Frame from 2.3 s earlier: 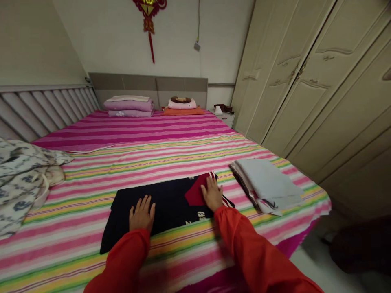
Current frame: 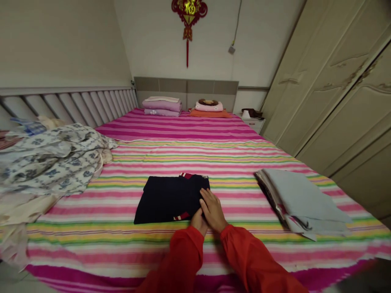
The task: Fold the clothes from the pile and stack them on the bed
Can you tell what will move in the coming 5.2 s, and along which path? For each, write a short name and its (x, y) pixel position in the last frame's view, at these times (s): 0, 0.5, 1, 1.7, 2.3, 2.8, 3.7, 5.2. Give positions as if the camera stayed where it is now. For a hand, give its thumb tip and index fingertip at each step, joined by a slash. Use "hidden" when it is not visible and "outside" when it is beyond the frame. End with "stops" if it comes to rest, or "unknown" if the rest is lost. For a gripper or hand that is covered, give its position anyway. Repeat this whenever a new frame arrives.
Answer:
navy and red shirt with white lettering: (173, 197) (176, 198) (171, 195) (172, 194) (175, 199) (175, 200) (180, 199) (188, 198)
left hand: (204, 202)/(209, 199) (213, 217)/(214, 220) (211, 188)/(212, 182) (212, 202)/(215, 193) (218, 228)/(218, 213) (220, 230)/(219, 213) (154, 187)/(146, 188) (190, 178)/(189, 169)
right hand: (201, 200)/(198, 191) (207, 221)/(200, 210) (207, 222)/(201, 209) (214, 210)/(213, 196) (202, 191)/(199, 185) (200, 185)/(200, 178) (205, 200)/(209, 191) unknown

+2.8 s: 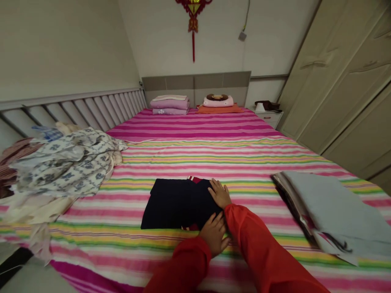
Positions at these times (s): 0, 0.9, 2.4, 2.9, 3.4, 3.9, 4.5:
navy and red shirt with white lettering: (182, 203) (188, 203) (196, 203) (202, 198) (201, 198) (202, 202) (200, 203)
left hand: (231, 239)/(231, 220) (160, 190)/(154, 191) (197, 182)/(196, 172) (206, 226)/(206, 203) (210, 219)/(213, 209) (207, 226)/(207, 210) (204, 233)/(210, 219)
right hand: (209, 188)/(208, 180) (215, 205)/(219, 195) unknown

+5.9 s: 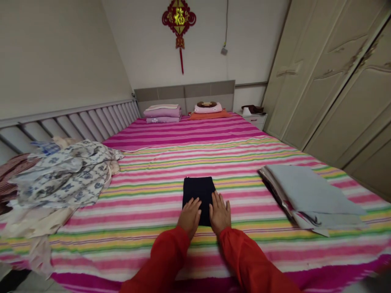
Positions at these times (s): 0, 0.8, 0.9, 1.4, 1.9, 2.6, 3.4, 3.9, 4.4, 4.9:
navy and red shirt with white lettering: (199, 196) (201, 202) (202, 201) (196, 193) (199, 197) (199, 200) (228, 213) (231, 206) (231, 208) (226, 228)
left hand: (199, 211)/(202, 203) (197, 183)/(195, 177) (197, 183)/(195, 177) (216, 188)/(214, 180) (222, 212)/(224, 201) (188, 200)/(180, 195) (220, 215)/(220, 216) (224, 207)/(224, 212) (210, 199)/(206, 197) (192, 198)/(192, 200)
right hand: (212, 203)/(212, 192) (215, 207)/(214, 197) (216, 207)/(215, 197) (217, 209)/(219, 196) (221, 205)/(223, 195) (207, 200)/(210, 199) (240, 207)/(240, 204) (227, 235)/(224, 213) (240, 237)/(229, 217) (254, 229)/(245, 216)

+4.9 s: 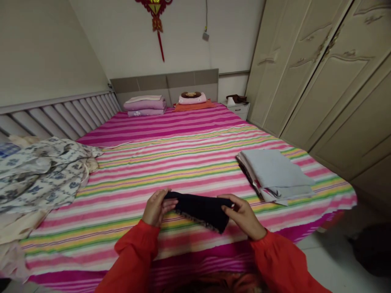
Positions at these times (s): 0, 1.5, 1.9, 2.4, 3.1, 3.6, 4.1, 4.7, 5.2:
navy and red shirt with white lettering: (199, 210) (190, 203) (188, 201) (188, 202) (191, 205) (211, 223) (276, 184) (273, 165) (274, 165)
left hand: (169, 187)/(169, 189) (171, 190)/(170, 183) (192, 207)/(195, 196) (185, 209)/(186, 197) (184, 202)/(183, 207) (211, 240)/(210, 230) (187, 194)/(189, 193) (188, 195)/(190, 196) (188, 196)/(189, 198)
right hand: (222, 207)/(217, 198) (208, 192)/(209, 184) (194, 206)/(192, 194) (203, 209)/(201, 197) (201, 225)/(195, 229) (219, 217)/(219, 214) (274, 180)/(273, 174) (278, 163)/(273, 152) (279, 160)/(276, 152)

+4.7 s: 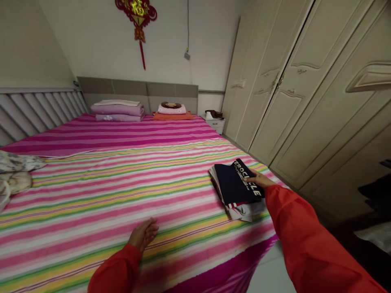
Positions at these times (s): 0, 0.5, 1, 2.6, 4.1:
left hand: (153, 218)/(156, 219) (153, 219)/(155, 221) (153, 219)/(155, 221) outside/(162, 285) (150, 269)/(150, 245)
right hand: (243, 179)/(240, 168) (244, 176)/(243, 167) (252, 186)/(254, 175) outside/(178, 259) (253, 189)/(254, 198)

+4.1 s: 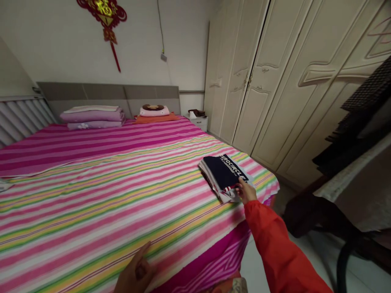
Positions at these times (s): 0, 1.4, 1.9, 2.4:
navy and red shirt with white lettering: (225, 170) (194, 191) (145, 201) (49, 221)
light grey garment: (243, 181) (243, 181) (228, 174) (214, 171)
left hand: (155, 263)/(150, 243) (158, 197)/(161, 200) unknown
right hand: (238, 174)/(239, 181) (231, 210)/(231, 212) (239, 186)/(240, 190) (204, 188)/(206, 184)

